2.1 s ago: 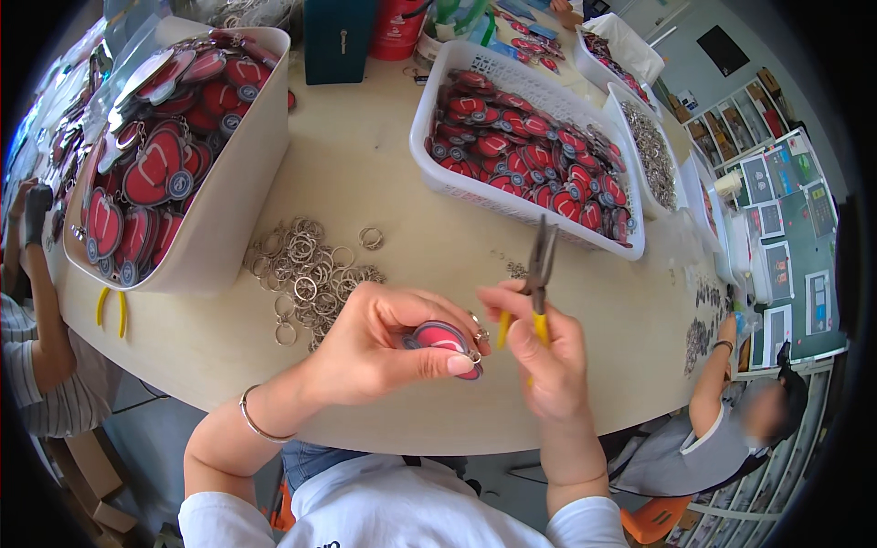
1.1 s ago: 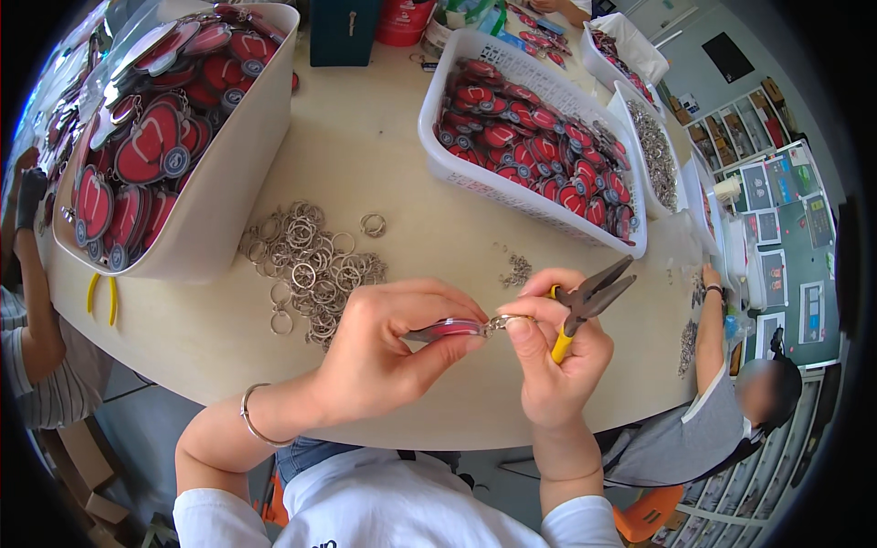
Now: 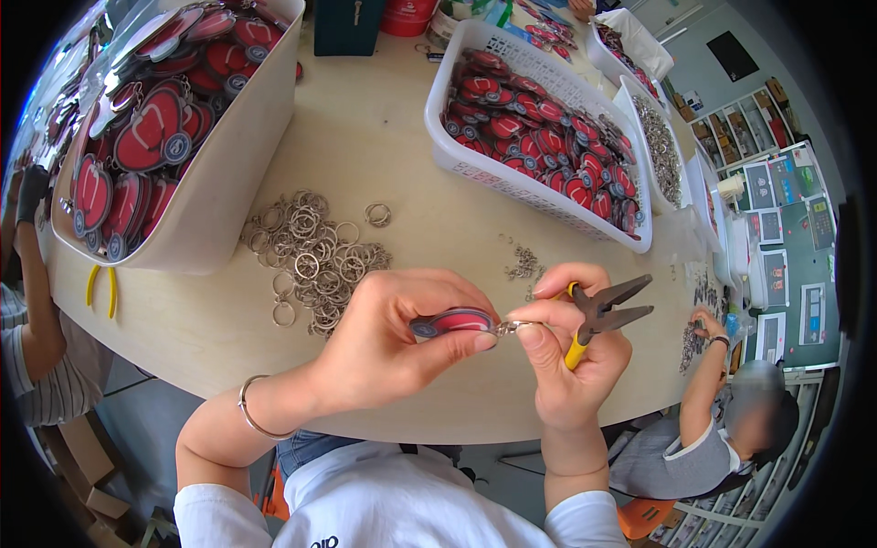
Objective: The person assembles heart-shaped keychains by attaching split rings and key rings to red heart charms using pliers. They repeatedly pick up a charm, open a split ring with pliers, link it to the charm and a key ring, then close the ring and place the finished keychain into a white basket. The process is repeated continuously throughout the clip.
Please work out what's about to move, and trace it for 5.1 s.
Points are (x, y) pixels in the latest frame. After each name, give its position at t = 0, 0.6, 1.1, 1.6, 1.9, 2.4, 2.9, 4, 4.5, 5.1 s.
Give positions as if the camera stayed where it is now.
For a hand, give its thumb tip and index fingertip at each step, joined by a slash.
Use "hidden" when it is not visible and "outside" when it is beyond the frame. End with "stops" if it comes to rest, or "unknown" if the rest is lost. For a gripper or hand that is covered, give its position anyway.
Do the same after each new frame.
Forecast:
yellow-handled pliers: (593, 316) (598, 316) (573, 368) (533, 370) (517, 374) (527, 375) (527, 383) (501, 378) (498, 376) (514, 313)
red heart charm: (454, 323) (467, 342) (461, 366) (455, 359) (443, 369) (450, 356) (452, 359) (440, 386) (445, 376) hidden
metal key ring with chain: (522, 325) (523, 326) (491, 345) (494, 334) (474, 344) hidden hidden hidden hidden hidden
left hand: (487, 350)/(484, 333) (461, 339)/(488, 328) (438, 348)/(476, 333) (429, 344)/(472, 323) (414, 352)/(467, 326) (440, 358)/(468, 348) (446, 358)/(465, 360) (418, 362)/(462, 355) (419, 350)/(459, 347) (135, 47)/(127, 32)
right hand: (514, 321)/(516, 310) (523, 324)/(524, 311) (527, 379)/(562, 358) (509, 381)/(541, 379) (482, 388)/(514, 383) (505, 387)/(533, 373) (511, 394)/(536, 384) (467, 389)/(490, 377) (466, 386)/(496, 385) (486, 332)/(494, 315)

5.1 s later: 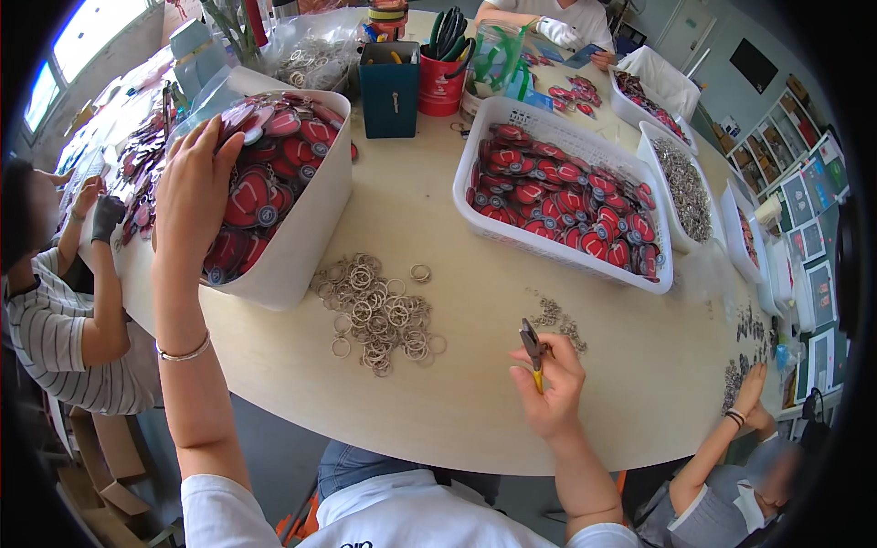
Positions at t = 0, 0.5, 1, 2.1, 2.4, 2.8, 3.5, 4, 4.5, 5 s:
yellow-handled pliers: (533, 353) (510, 362) (516, 354) (526, 340) (456, 278) (525, 277) (539, 281) (516, 314) (518, 302) (526, 274)
red heart charm: hidden hidden hidden hidden (475, 145) (423, 279) (471, 341) (464, 358) (436, 316) (443, 317)
left hand: (226, 132)/(214, 115) (252, 127)/(237, 93) (414, 280)/(409, 266) (521, 190)/(524, 181) (471, 147)/(471, 134) (417, 273)/(422, 263) (474, 343)/(475, 326) (479, 346)/(482, 344) (447, 297)/(447, 296) (448, 300)/(451, 298)
right hand: (508, 370)/(517, 356) (493, 376)/(512, 374) (496, 368)/(516, 368) (504, 353)/(514, 348) (454, 301)/(463, 293) (520, 298)/(530, 287) (529, 300)/(537, 295) (492, 339)/(495, 332) (515, 322)/(521, 316) (515, 292)/(526, 285)

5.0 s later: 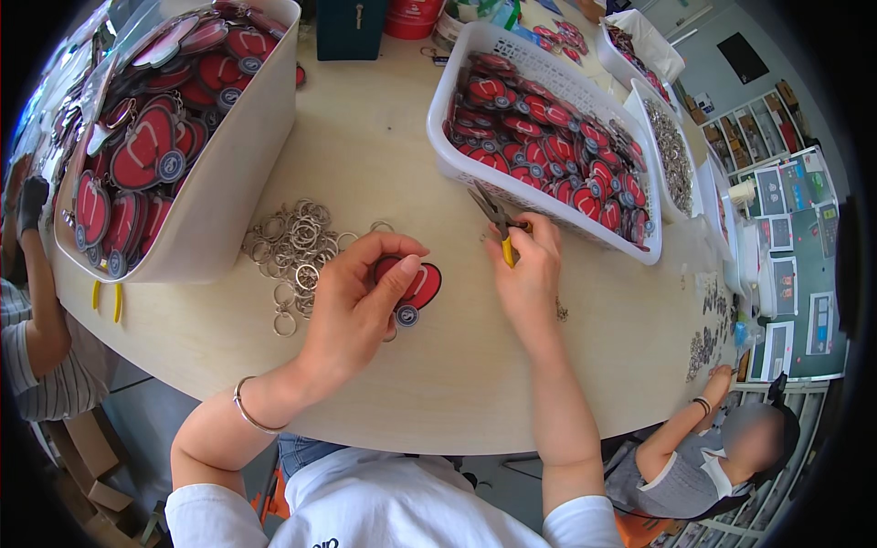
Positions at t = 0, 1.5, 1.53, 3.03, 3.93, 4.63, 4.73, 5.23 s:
yellow-handled pliers: (502, 226) (481, 276) (482, 274) (486, 218) (510, 228) (529, 243) (515, 248) (495, 262)
red heart charm: (410, 284) (435, 316) (435, 314) (448, 341) (454, 345) (436, 338) (446, 354) (430, 341)
metal key ring with chain: (381, 229) (381, 229) (381, 229) (437, 259) (462, 252) (490, 283) (478, 288) (467, 310)
plain metal key ring: hidden hidden hidden (430, 273) (451, 256) (480, 273) (466, 282) hidden
small metal split ring: hidden (449, 310) (449, 308) (471, 341) (472, 346) (466, 341) (472, 360) (454, 347)
left hand: (416, 263)/(419, 258) (432, 319)/(433, 307) (431, 317)/(433, 306) (448, 351)/(454, 337) (454, 351)/(456, 344) (447, 344)/(449, 339) (455, 356)/(458, 350) (443, 347)/(443, 338)
right hand: (489, 245)/(502, 238) (455, 308)/(461, 303) (454, 308)/(459, 303) (448, 252)/(466, 242) (483, 249)/(493, 244) (491, 271)/(500, 271) (482, 279)/(491, 278) (468, 299)/(472, 297)

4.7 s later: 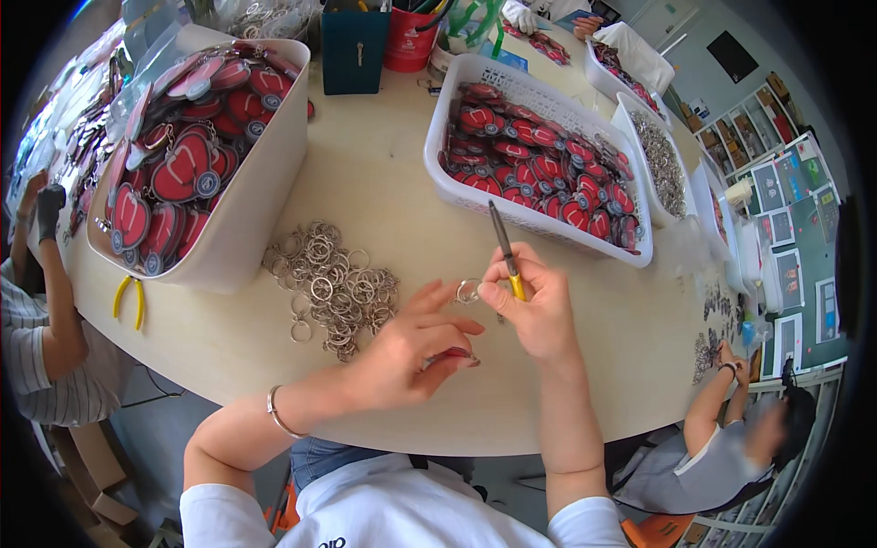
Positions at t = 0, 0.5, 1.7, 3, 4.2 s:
yellow-handled pliers: (508, 258) (491, 272) (477, 278) (488, 264) (468, 357)
red heart charm: (449, 356) (434, 343) (436, 356) (422, 354) (416, 348)
metal key ring with chain: (474, 292) (465, 313) (469, 316) (474, 314) (463, 314)
plain metal key ring: (466, 290) hidden (439, 300) (447, 297) (432, 293)
small metal split ring: (474, 362) (456, 348) (449, 361) (425, 337) (419, 330)
left hand: (458, 358)/(460, 352) (446, 348)/(446, 339) (446, 365)/(444, 354) (418, 340)/(424, 337) (407, 335)/(420, 332)
right hand: (479, 286)/(488, 286) (468, 306)/(471, 304) (460, 324)/(453, 306) (468, 300)/(467, 309) (459, 332)/(472, 324)

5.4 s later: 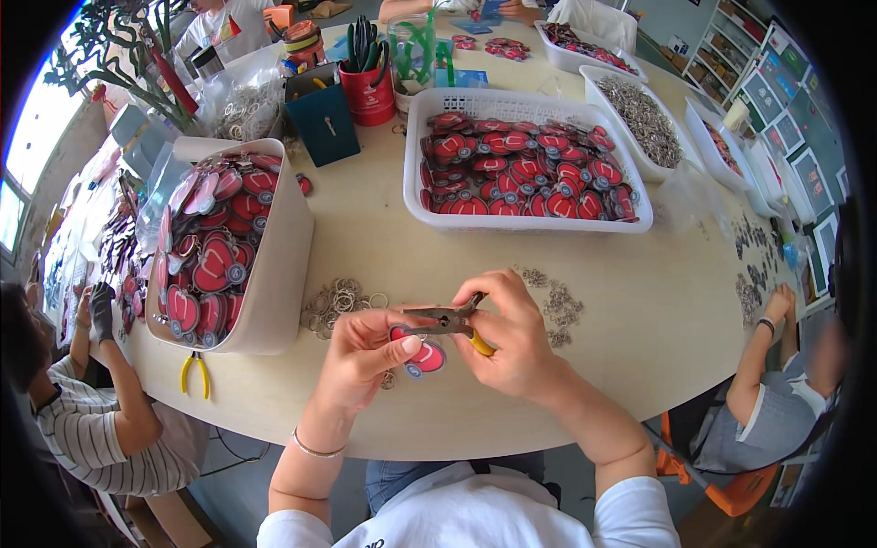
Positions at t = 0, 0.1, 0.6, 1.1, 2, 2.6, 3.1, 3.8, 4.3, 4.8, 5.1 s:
yellow-handled pliers: (456, 322) (460, 314) (486, 289) (475, 296) (489, 290) (488, 343) (511, 358) (504, 334) (529, 284) (414, 255) (473, 279)
red heart charm: (419, 352) (420, 352) (407, 345) (431, 380) (438, 386) (403, 406) (402, 418) (420, 398) (411, 411) (341, 364) (376, 384)
metal key ring with chain: hidden hidden (426, 313) (455, 349) (458, 358) (438, 382) (435, 391) (430, 357) (419, 383) (350, 327) (378, 348)
plain metal key ring: hidden hidden (451, 323) (461, 343) (462, 350) hidden hidden (433, 347) (460, 332) (424, 302) (409, 290)
small metal split ring: (423, 337) (425, 337) (404, 331) (440, 376) (458, 391) (411, 402) (413, 422) (437, 405) (427, 421) (335, 350) (377, 382)
left hand: (418, 343)/(425, 330) (417, 343)/(424, 332) (405, 340)/(408, 331) (433, 388)/(439, 376) (446, 395)/(447, 386) (400, 413)/(415, 404) (401, 433)/(413, 418) (432, 414)/(428, 400) (421, 430)/(417, 411) (320, 360)/(346, 357) (375, 398)/(381, 381)
right hand: (458, 335)/(465, 329) (459, 332)/(469, 328) (459, 318)/(467, 317) (468, 333)/(480, 328) (464, 344)/(478, 335) (453, 378)/(468, 366) (456, 382)/(446, 378) (436, 371)/(446, 355) (466, 327)/(471, 320) (409, 282)/(413, 276) (422, 315)/(424, 303)

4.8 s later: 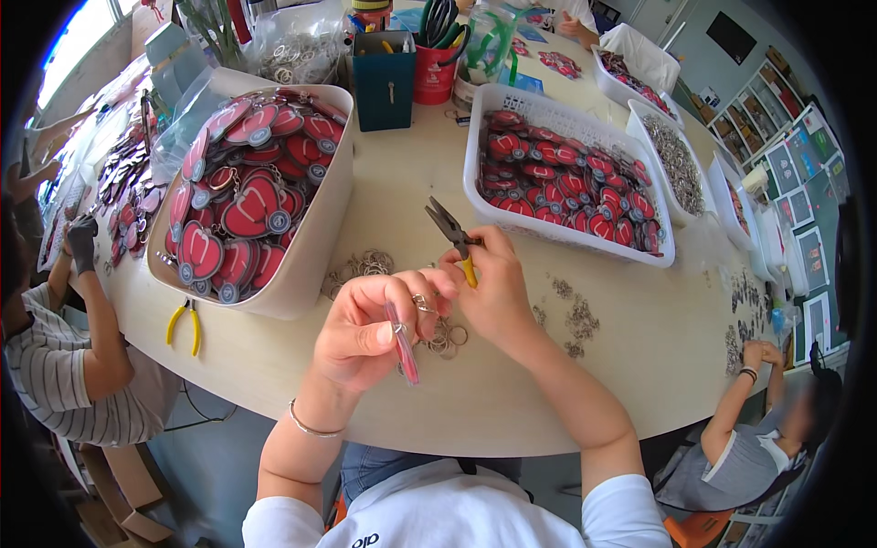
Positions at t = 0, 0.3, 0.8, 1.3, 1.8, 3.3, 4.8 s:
yellow-handled pliers: (459, 242) (536, 278) (540, 341) (593, 316) (615, 298) (571, 378) (546, 405)
red heart charm: (403, 344) (437, 371) (526, 430) (528, 396) (520, 367) (516, 361) (501, 357)
metal key ring with chain: (421, 306) (446, 332) (531, 401) (548, 341) (569, 330) (519, 372) hidden
plain metal key ring: (466, 291) (446, 276) stops
small metal split ring: (399, 327) (439, 368) (533, 435) (537, 401) (540, 363) hidden hidden
left hand: (385, 338)/(405, 337) (438, 386)/(439, 367) (529, 445)/(531, 431) (537, 407)/(533, 394) (533, 374)/(532, 366) (490, 365)/(510, 355) (491, 370)/(496, 371)
right hand: (448, 269)/(454, 263) (478, 305)/(482, 293) (517, 411)/(492, 364) (558, 350)/(549, 349) (574, 339)/(568, 332) (540, 401)/(573, 391) (535, 415)/(558, 409)

